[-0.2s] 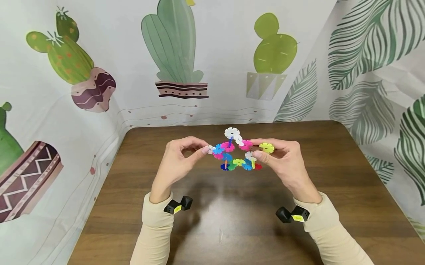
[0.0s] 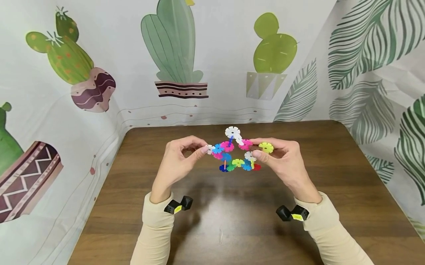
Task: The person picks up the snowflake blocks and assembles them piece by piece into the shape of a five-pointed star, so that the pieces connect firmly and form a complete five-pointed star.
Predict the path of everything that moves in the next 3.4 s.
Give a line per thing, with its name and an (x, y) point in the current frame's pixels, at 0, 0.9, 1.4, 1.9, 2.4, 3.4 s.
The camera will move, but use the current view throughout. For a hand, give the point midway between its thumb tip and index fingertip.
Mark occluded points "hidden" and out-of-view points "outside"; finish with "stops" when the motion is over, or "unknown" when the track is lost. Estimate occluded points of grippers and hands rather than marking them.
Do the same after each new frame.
colorful snowflake block star: (237, 152) (231, 153) (231, 154) (232, 161) (234, 177) (233, 185)
left hand: (209, 149) (205, 145) (205, 146) (208, 153) (213, 168) (215, 175)
right hand: (253, 149) (260, 148) (261, 148) (260, 153) (257, 167) (255, 180)

